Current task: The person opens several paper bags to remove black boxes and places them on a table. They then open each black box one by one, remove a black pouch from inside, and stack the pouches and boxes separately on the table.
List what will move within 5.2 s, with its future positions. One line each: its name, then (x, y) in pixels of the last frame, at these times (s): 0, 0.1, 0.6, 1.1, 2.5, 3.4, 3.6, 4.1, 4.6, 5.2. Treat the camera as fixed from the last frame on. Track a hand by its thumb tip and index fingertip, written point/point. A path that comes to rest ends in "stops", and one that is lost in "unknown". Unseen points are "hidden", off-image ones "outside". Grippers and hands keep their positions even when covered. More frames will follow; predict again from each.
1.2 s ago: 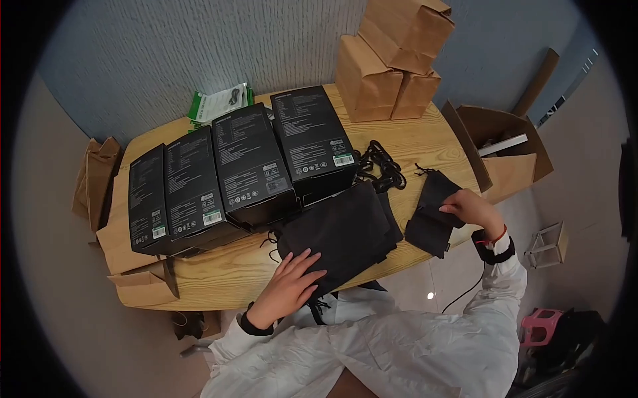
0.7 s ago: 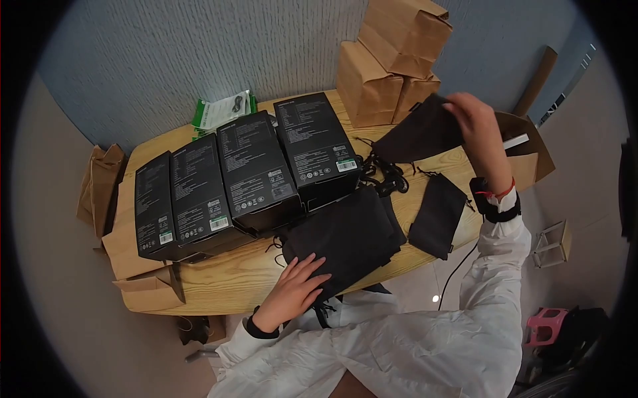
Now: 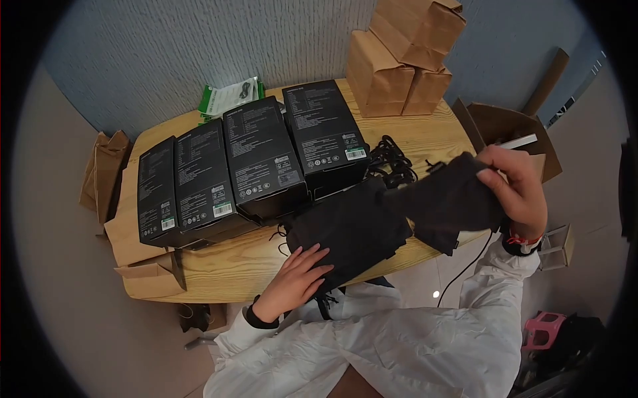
black drawstring pouch: (449, 198) (440, 222) (342, 229) (342, 229) hidden hidden hidden hidden hidden hidden
black drawstring pouch: (437, 236) (440, 227) (446, 207) (459, 194) (341, 231) (341, 231) (341, 231) (341, 231) hidden hidden
black drawstring pouch: hidden hidden hidden (440, 220) (442, 213) (445, 152) (441, 130) (440, 207) (342, 232) (342, 232)
right hand: (481, 169)/(479, 174) (474, 177)/(470, 185) (420, 241)/(428, 201) (472, 189)/(477, 183) (426, 216)/(433, 189) (470, 145)/(468, 138) (470, 106)/(465, 97) (490, 185)/(480, 164) (416, 208)/(427, 190) (404, 189)/(414, 177)

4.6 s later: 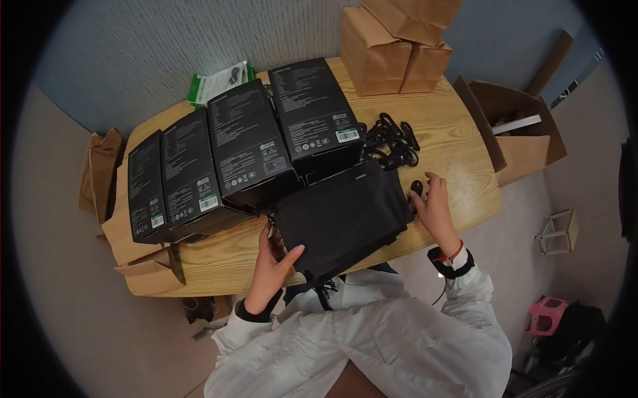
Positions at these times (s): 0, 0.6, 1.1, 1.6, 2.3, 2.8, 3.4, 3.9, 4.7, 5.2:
stack of black pouches: (343, 221) (343, 221) (343, 224) (345, 241) (332, 239) (359, 231) (355, 234) (352, 235) (348, 242) (362, 248)
left hand: (299, 247)/(272, 221) (307, 243)/(284, 224) (304, 240)/(281, 218) (315, 263)/(284, 222) (309, 249)/(272, 218) (332, 259)/(313, 230) (328, 258)/(305, 229) (322, 247)/(291, 215) (310, 272)/(278, 235) (314, 266)/(289, 231)
right hand: (417, 191)/(428, 172) (404, 171)/(414, 158) (373, 204)/(383, 169) (403, 250)/(394, 247) (368, 250)/(362, 226) (395, 211)/(400, 189) (396, 217)/(402, 197) (379, 218)/(385, 193) (383, 217)/(392, 197) (403, 245)/(392, 213)

